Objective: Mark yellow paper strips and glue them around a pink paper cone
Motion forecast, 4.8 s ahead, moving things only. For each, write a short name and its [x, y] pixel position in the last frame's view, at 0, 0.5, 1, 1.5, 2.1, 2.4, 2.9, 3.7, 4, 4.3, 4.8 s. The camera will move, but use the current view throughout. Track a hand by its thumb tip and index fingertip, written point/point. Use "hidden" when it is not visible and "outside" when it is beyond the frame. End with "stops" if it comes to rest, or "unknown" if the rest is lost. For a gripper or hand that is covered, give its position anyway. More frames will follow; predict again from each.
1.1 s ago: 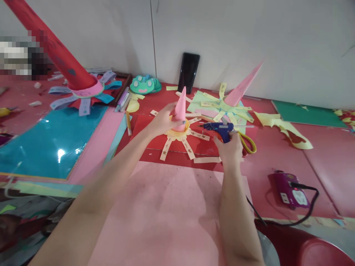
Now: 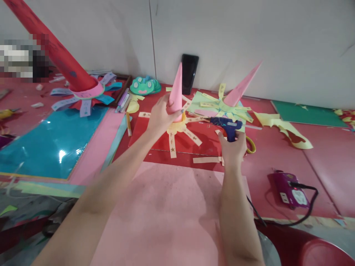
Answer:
pink paper cone with yellow base and star-marked strips: [176, 102] [176, 114] [176, 113] stops
blue hot glue gun: [227, 126] [212, 128] [207, 130] [204, 129] [201, 129] [201, 129] [201, 129] [204, 128] [204, 128] [204, 127] [214, 128]
left hand: [180, 111]/[174, 97] [169, 118]/[167, 119] [178, 127]/[176, 128] [179, 130]/[177, 131] stops
right hand: [220, 132]/[230, 132] [208, 136]/[217, 132] [203, 137]/[212, 134] [202, 137]/[210, 133] [202, 138]/[207, 133] [203, 138]/[206, 134] [204, 138]/[206, 134] [204, 138]/[208, 133] [205, 137]/[209, 133] [204, 137]/[209, 132] [210, 136]/[218, 132]

